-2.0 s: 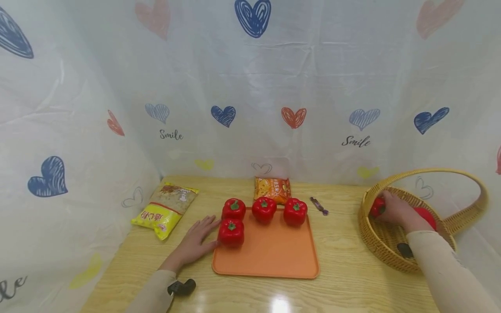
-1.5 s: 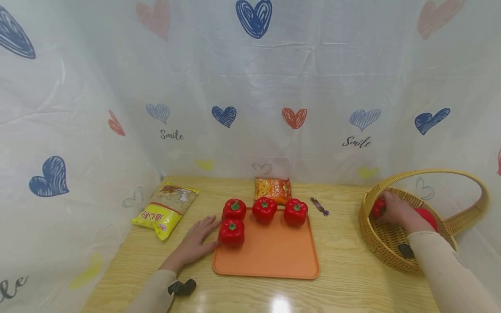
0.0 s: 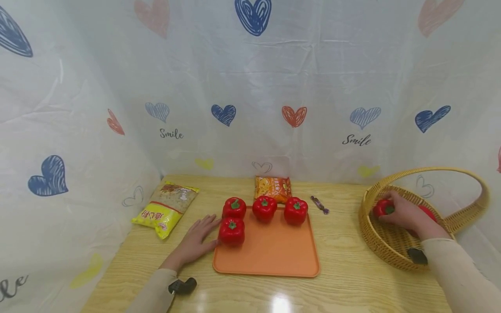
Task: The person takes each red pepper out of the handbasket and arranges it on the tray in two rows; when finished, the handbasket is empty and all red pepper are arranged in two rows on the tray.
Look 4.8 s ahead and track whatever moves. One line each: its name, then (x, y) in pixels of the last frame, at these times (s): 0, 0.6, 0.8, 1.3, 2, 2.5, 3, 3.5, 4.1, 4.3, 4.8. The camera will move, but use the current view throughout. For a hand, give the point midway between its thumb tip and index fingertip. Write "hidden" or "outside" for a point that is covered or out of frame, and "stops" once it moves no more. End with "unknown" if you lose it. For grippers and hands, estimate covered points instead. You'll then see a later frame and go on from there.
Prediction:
red bell pepper: (384, 208) (387, 208) (387, 207) (388, 210) (392, 212) (395, 216) (398, 219) (401, 221) (394, 223) (391, 223) (377, 226)
right hand: (382, 211) (384, 209) (384, 209) (385, 210) (387, 212) (389, 214) (391, 218) (394, 219) (387, 222) (383, 223) (368, 226)

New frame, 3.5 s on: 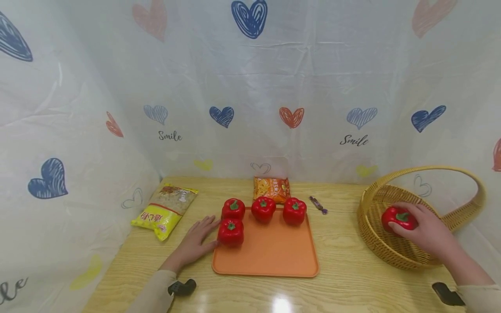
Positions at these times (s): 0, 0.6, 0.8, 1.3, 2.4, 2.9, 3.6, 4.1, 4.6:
red bell pepper: (398, 220) (392, 222) (389, 222) (374, 225) (324, 233) (307, 234) (286, 236) (274, 236) (265, 234)
right hand: (392, 218) (385, 221) (381, 222) (366, 225) (316, 234) (299, 235) (279, 238) (267, 238) (258, 238)

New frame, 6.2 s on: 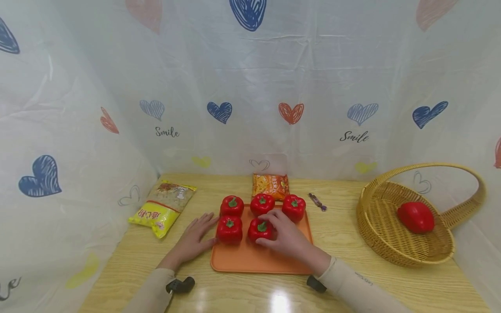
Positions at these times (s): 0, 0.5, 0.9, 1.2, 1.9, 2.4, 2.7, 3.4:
right hand: (254, 234) (263, 231) (276, 229) (288, 229) (321, 223) (350, 218) (363, 218) (392, 211)

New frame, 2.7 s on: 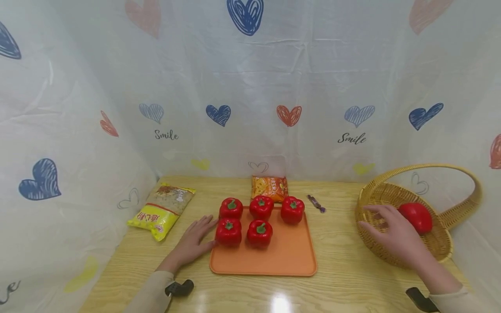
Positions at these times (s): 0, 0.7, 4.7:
right hand: (361, 219) (390, 212) (406, 211)

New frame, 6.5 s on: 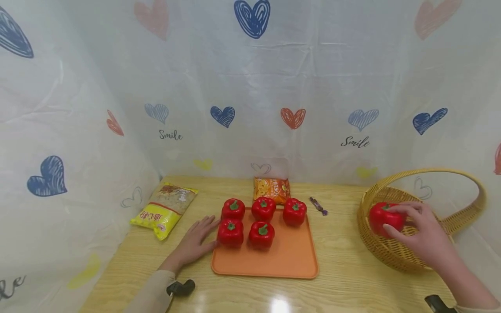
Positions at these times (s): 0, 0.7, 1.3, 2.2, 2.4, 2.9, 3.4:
red bell pepper: (387, 220) (361, 226) (336, 231) (308, 235) (303, 235) (294, 235) (294, 235)
right hand: (388, 223) (362, 233) (338, 238) (308, 243) (303, 243) (295, 243) (294, 243)

